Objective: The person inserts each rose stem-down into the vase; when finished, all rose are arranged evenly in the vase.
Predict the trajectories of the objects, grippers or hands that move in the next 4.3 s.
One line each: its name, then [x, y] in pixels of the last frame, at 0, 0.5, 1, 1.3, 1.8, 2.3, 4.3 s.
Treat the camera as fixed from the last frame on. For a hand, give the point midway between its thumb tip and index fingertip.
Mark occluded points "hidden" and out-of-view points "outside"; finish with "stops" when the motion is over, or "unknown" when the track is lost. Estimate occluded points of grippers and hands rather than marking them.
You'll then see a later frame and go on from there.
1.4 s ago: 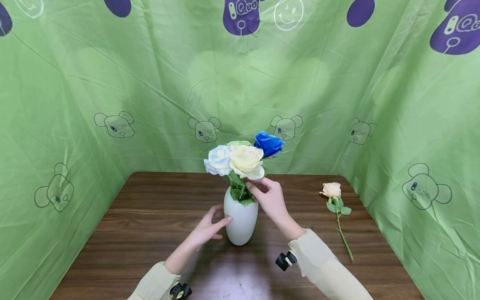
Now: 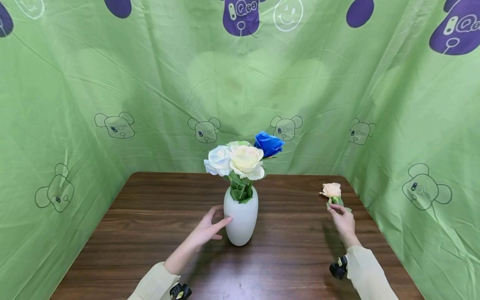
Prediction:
peach rose: [335, 202] [335, 202] [336, 208] [334, 209] [330, 209] [329, 209] [313, 195]
right hand: [329, 207] [343, 222] [342, 228] [337, 229] [333, 230] [328, 228] [314, 215]

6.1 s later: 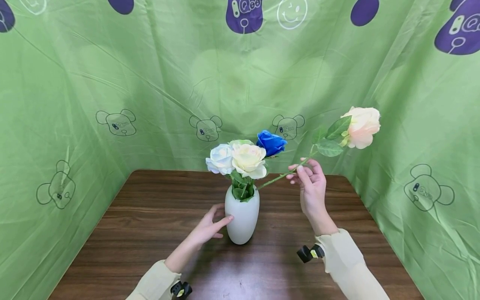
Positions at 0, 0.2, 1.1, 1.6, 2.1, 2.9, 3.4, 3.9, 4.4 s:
peach rose: [324, 147] [311, 142] [274, 146] [264, 161] [262, 162] [263, 160] [266, 161] [262, 171] hidden
right hand: [299, 165] [287, 165] [263, 175] [254, 190] [253, 190] [257, 177] [259, 174] [254, 185] unknown

